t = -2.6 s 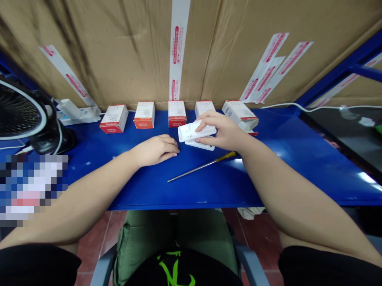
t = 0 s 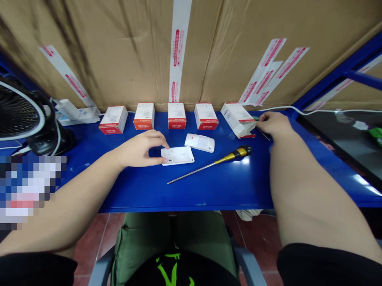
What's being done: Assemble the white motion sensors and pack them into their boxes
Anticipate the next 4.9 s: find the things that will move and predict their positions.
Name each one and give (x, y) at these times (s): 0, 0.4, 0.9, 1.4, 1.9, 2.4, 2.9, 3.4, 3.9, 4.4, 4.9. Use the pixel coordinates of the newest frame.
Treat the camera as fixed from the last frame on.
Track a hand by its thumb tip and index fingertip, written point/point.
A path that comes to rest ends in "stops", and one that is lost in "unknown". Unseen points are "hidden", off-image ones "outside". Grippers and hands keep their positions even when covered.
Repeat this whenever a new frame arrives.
red circuit board with green battery: (264, 131) (269, 125) (237, 130) (184, 139) (176, 139) (177, 143) (178, 145) (179, 145) (181, 127) (173, 132) (180, 136)
left hand: (166, 159)/(167, 153) (166, 162)/(168, 153) (171, 171)/(175, 154) (180, 164)/(183, 139) (172, 139)/(176, 131) (175, 144)/(173, 140) (174, 144)/(174, 140) (170, 138)/(171, 133) (164, 131)/(162, 127) (179, 154)/(171, 136) (172, 144)/(174, 138)
right hand: (250, 125)/(258, 122) (256, 117)/(264, 113) unknown

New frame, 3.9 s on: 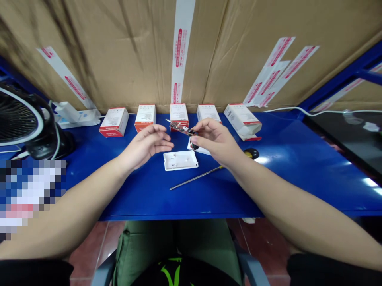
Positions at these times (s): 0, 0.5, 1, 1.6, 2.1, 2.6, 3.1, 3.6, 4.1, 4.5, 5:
white sensor back housing: (181, 160) (181, 160) (181, 160) (181, 160) (181, 160) (183, 166) (181, 167) (179, 167) stops
red circuit board with green battery: (184, 132) (176, 137) (183, 141) (176, 152) (177, 156) (178, 159) (179, 159) (177, 159) stops
left hand: (167, 136)/(164, 131) (183, 160)/(174, 141) (176, 150)/(178, 143) (179, 157)/(176, 146) (178, 158)/(180, 149) (178, 159)/(181, 151) (177, 163)/(179, 154) (168, 168)/(178, 151) (170, 171)/(175, 154) (171, 173)/(173, 155) (170, 172)/(169, 159)
right hand: (185, 142)/(194, 134) (178, 146)/(183, 144) (181, 148)/(190, 126) (190, 158)/(185, 149) (195, 170)/(182, 150) (190, 172)/(180, 153) (184, 171)/(177, 154) (184, 167)/(178, 165) (178, 162)/(177, 165) (180, 163)/(179, 165) (179, 163)/(181, 167)

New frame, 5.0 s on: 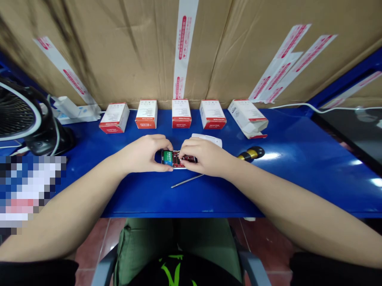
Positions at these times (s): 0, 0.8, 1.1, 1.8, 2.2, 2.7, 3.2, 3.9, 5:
white sensor front cover: (207, 139) (207, 139) (207, 139) (204, 142) (202, 138) (179, 154) (179, 154) (177, 155) (180, 146)
left hand: (172, 169)/(171, 156) (168, 168)/(169, 157) (169, 166)/(170, 157) (167, 166)/(173, 149) (168, 165)/(175, 139) (169, 165)/(179, 139) (169, 164)/(177, 148) (174, 165)/(181, 148) (175, 161)/(178, 136)
right hand: (181, 161)/(182, 164) (182, 171)/(183, 166) (185, 172)/(180, 163) (205, 153)/(197, 140) (203, 148)/(196, 135) (181, 164)/(176, 150) (180, 164)/(174, 150) (188, 166)/(173, 149) (191, 157)/(186, 145)

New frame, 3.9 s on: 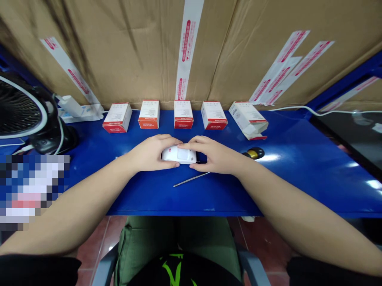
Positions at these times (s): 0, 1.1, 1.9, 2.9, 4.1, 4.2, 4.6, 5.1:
white sensor back housing: (181, 163) hidden (172, 150) hidden hidden hidden hidden (186, 153)
white sensor front cover: (180, 155) (183, 146) (184, 146) (190, 138) (189, 141) (189, 141) (188, 141) (185, 146)
left hand: (177, 164)/(183, 147) (178, 160)/(181, 136) (187, 162)/(180, 137) (184, 143)/(179, 128) (183, 139)/(178, 133) (182, 140)/(178, 133) (183, 143)/(177, 129) (182, 139)/(186, 144)
right hand: (190, 165)/(175, 149) (193, 157)/(189, 144) (192, 156)/(188, 142) (191, 150)/(191, 130) (188, 157)/(188, 132) (188, 157)/(188, 132) (188, 154)/(186, 132) (193, 152)/(192, 132)

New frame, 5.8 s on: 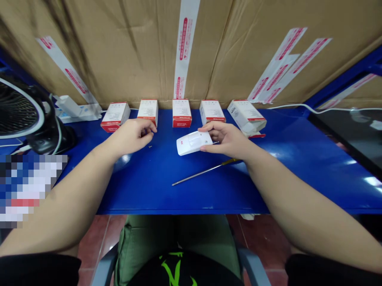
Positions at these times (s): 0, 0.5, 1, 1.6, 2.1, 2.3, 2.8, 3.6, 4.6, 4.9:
white sensor front cover: (194, 142) (191, 140) (187, 143) (182, 148) (182, 149) (182, 145) (204, 138) (206, 139) (203, 133) (203, 133)
tiny metal screw: (150, 147) hidden hidden hidden hidden hidden hidden (148, 143) (183, 149) (189, 145)
left hand: (153, 138)/(155, 135) (148, 148)/(152, 149) (160, 151)/(164, 140) (176, 159)/(182, 143) (175, 159)/(180, 142) (175, 159)/(180, 138) (163, 151)/(169, 135) (145, 143)/(147, 146) (186, 155)/(184, 146) (177, 158)/(181, 147)
right hand: (199, 151)/(199, 135) (196, 148)/(196, 135) (194, 154)/(191, 138) (181, 159)/(182, 146) (181, 158)/(182, 143) (180, 156)/(184, 140) (202, 146)/(207, 136) (204, 146)/(203, 135) (184, 151)/(183, 154) (190, 147)/(189, 151)

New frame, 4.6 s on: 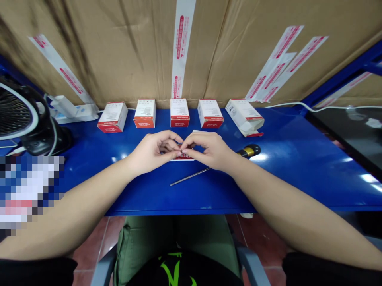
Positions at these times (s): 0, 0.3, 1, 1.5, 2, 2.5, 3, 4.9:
red circuit board with green battery: (181, 155) (178, 151) (179, 150) (180, 148) (180, 147) (181, 148) (181, 148) (177, 154)
yellow and black screwdriver: (208, 169) (208, 169) (208, 169) (208, 169) (208, 169) (208, 169) (208, 169) (294, 124)
left hand: (184, 155)/(181, 146) (175, 158)/(178, 147) (177, 160)/(181, 143) (180, 157)/(179, 142) (179, 156)/(177, 140) (180, 158)/(180, 142) (179, 158)/(179, 142) (174, 164)/(181, 150)
right hand: (182, 151)/(181, 154) (188, 147)/(187, 151) (187, 148)/(187, 154) (185, 147)/(185, 153) (187, 146)/(185, 152) (188, 148)/(188, 153) (187, 150)/(187, 152) (333, 101)/(320, 67)

